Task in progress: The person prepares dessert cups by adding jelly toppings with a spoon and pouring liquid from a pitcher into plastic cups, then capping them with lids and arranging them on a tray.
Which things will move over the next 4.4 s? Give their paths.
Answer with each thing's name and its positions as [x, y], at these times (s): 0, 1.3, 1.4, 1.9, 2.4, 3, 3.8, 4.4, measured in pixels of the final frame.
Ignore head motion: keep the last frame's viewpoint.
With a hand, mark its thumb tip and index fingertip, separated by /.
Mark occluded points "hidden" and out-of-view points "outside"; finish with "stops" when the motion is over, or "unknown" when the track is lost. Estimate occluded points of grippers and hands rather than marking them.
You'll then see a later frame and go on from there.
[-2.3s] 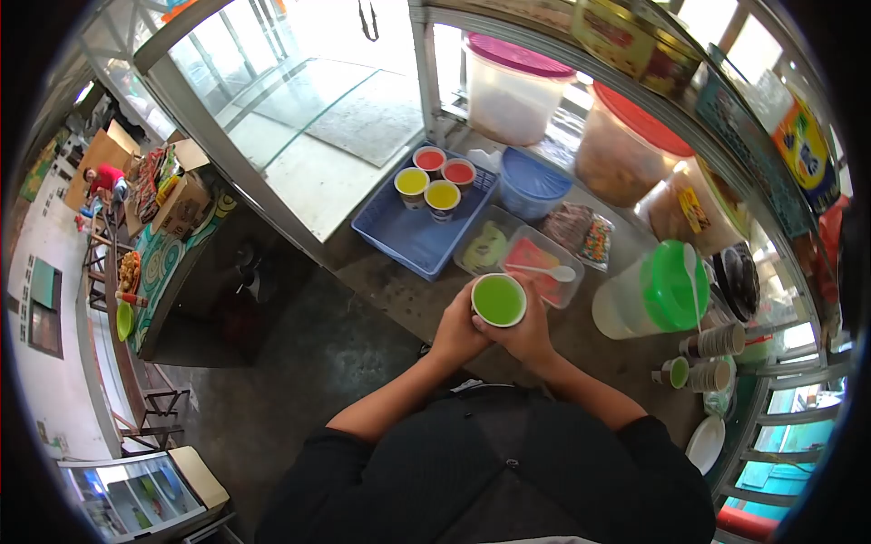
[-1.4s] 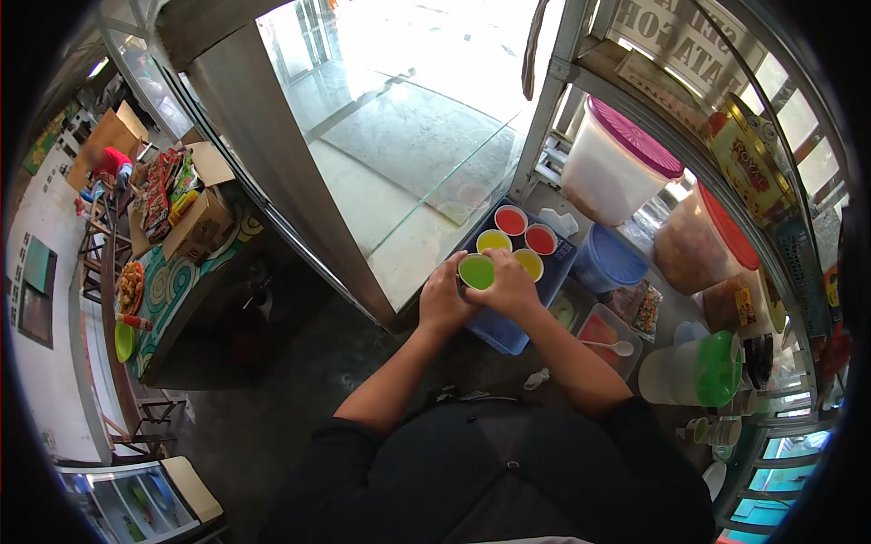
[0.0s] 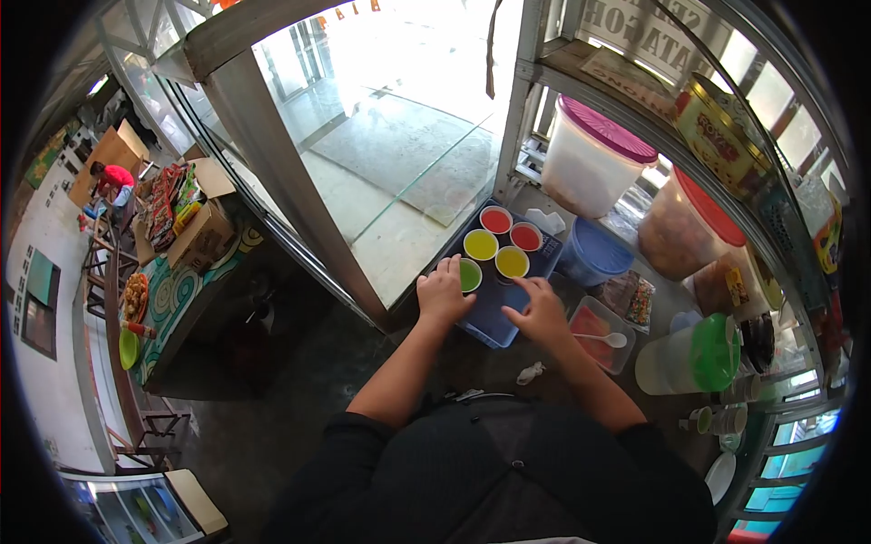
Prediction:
paper cup of green jelly: [698, 420] [698, 420] [698, 420] [695, 419] [678, 436] [567, 337] [486, 293] [483, 292]
left hand: [475, 294]/[454, 257] [528, 375]/[523, 364] [531, 381]/[528, 370] [526, 392]/[525, 382] [493, 374]/[490, 364] [449, 314]/[446, 299] [467, 290]/[450, 302] [461, 288]/[450, 293]
right hand: [505, 312]/[517, 279] [686, 431]/[703, 430] [688, 428]/[717, 424] [691, 425]/[703, 405] [673, 447]/[683, 424] [568, 357]/[561, 320] [490, 312]/[477, 284] [485, 311]/[477, 279]

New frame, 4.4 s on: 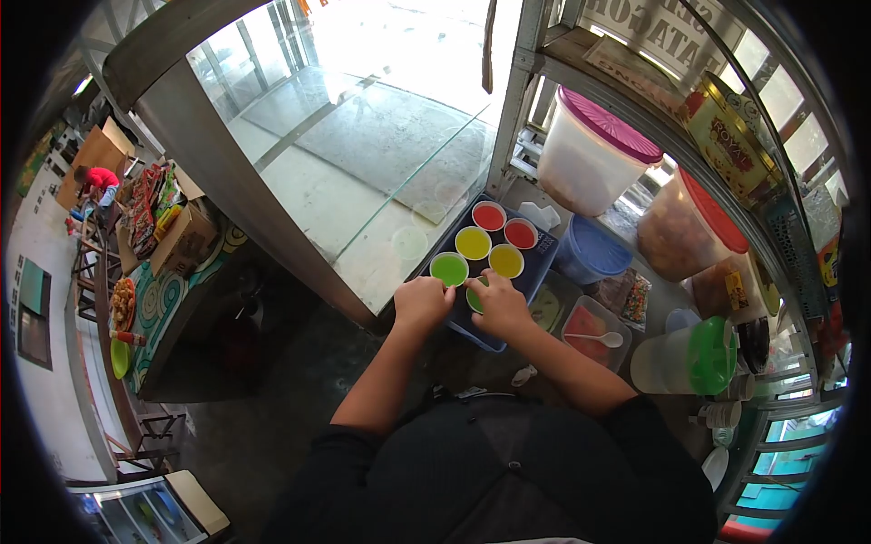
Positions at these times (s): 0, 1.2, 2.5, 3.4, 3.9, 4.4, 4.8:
paper cup of green jelly: [476, 295] [478, 309] [494, 325] stops
paper cup of yellow jelly: [505, 261] [505, 261] [502, 263] [510, 290] stops
left hand: [453, 291]/[441, 295] [447, 302]/[448, 290] [476, 320]/[480, 310] stops
right hand: [479, 314]/[469, 281] [482, 328]/[475, 292] [512, 284]/[498, 246] [525, 312]/[500, 281] [518, 308]/[496, 271] [517, 256]/[513, 222] [522, 260]/[512, 228]

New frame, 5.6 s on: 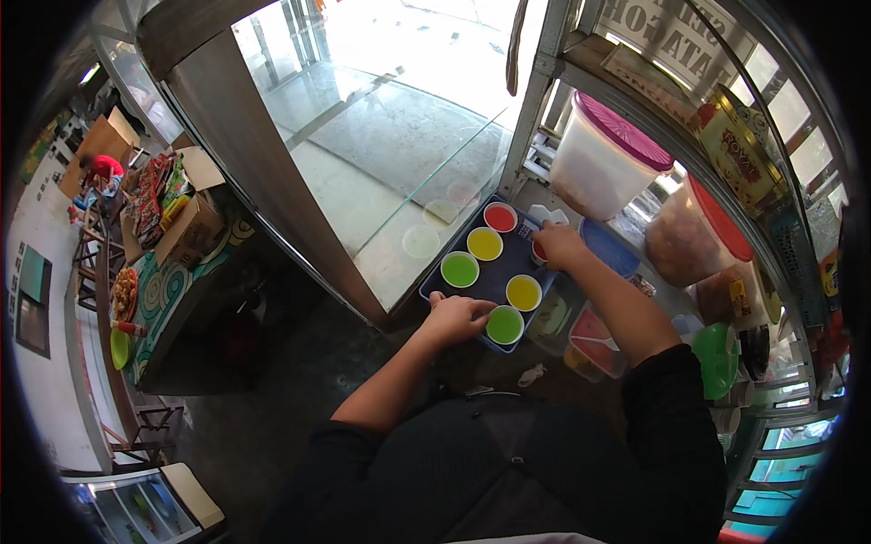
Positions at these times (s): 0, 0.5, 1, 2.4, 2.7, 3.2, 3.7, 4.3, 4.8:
short stack of paper cups: hidden hidden hidden [722, 422] [722, 422] [720, 424] [714, 424] [686, 450] [676, 455]
left hand: [490, 320]/[492, 310] [490, 320]/[493, 310] [479, 320]/[491, 312] [620, 409]/[624, 400] [594, 363]/[592, 361] [620, 401]/[616, 397] [617, 410]/[615, 403] [688, 476]/[711, 438] [683, 476]/[701, 447]
right hand: [551, 264]/[537, 241] [547, 267]/[535, 242] [525, 295]/[505, 288] [663, 437]/[663, 430] [668, 447]/[665, 443] [735, 426]/[737, 425] [726, 436]/[728, 434] [688, 478]/[692, 478] [692, 479]/[709, 459]

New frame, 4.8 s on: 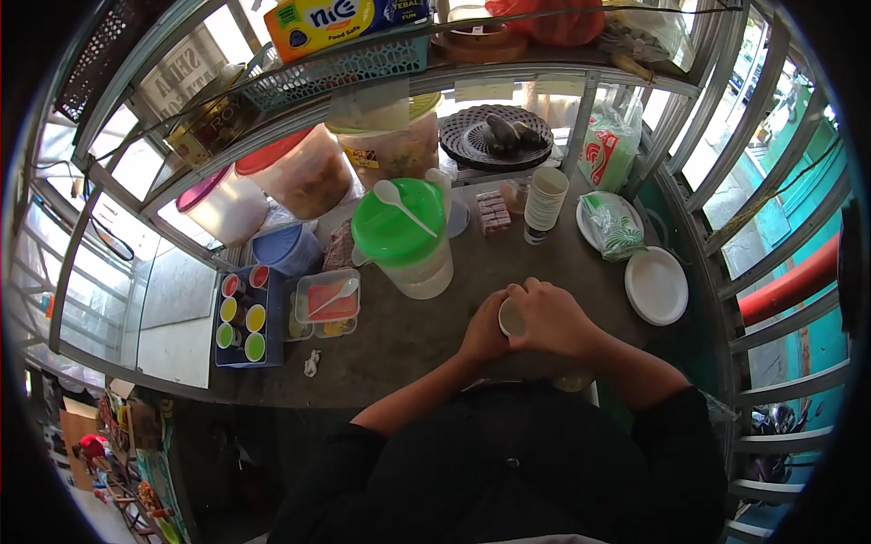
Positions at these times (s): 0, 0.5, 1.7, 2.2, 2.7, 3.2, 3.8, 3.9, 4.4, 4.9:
short stack of paper cups: [514, 318] [589, 269] [543, 243] stops
empty paper cup: hidden [517, 299] [466, 347] [341, 359] [316, 367] stops
small white plastic spoon: [336, 296] [336, 296] [336, 296] [336, 296] [320, 308] [320, 308] [301, 296] [305, 294] [392, 318] [440, 320]
clear tub of red jelly: [328, 298] [328, 298] [328, 298] [328, 298] [328, 298] [328, 298] [314, 303] [315, 306] [388, 341] [400, 343]
left hand: [528, 335]/[512, 292] [534, 317]/[510, 276] [477, 373]/[472, 326] [371, 371]/[350, 345] [325, 392]/[316, 356] [292, 347]/[297, 334] [297, 320]/[304, 324] [297, 322]/[303, 327] [363, 332]/[363, 338] [392, 340]/[390, 341]
right hand: [513, 338]/[519, 298] [603, 286]/[613, 239] [479, 354]/[480, 320] [349, 352]/[346, 334] [320, 303]/[322, 301] [319, 307]/[319, 303] [302, 303]/[301, 295] [300, 301]/[301, 292] [387, 314]/[389, 307] [444, 319]/[444, 312]

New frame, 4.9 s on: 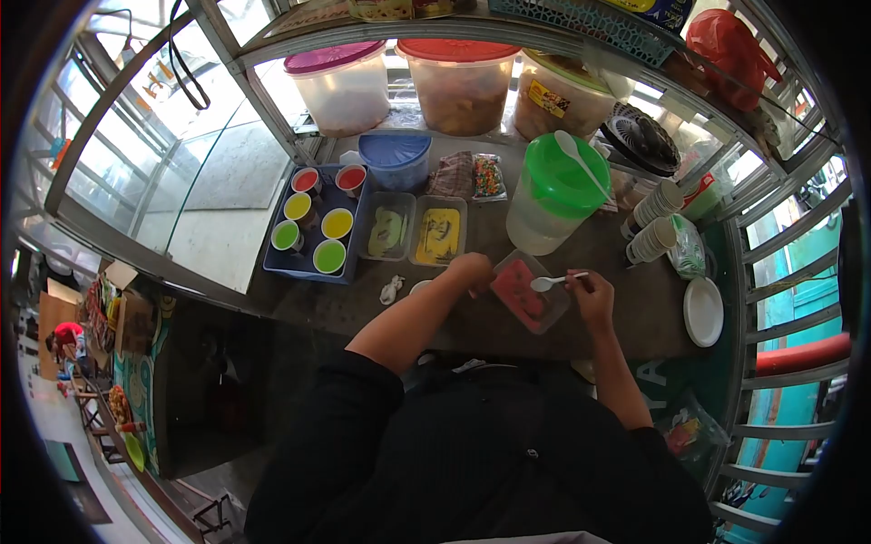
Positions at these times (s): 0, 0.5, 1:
small white plastic spoon: [557, 280] [518, 250] [400, 211]
left hand: [487, 287]/[481, 287] [471, 302]/[449, 263] [447, 327]/[471, 303]
right hand: [569, 280]/[569, 273] [534, 245]/[534, 243] [414, 199]/[415, 202]

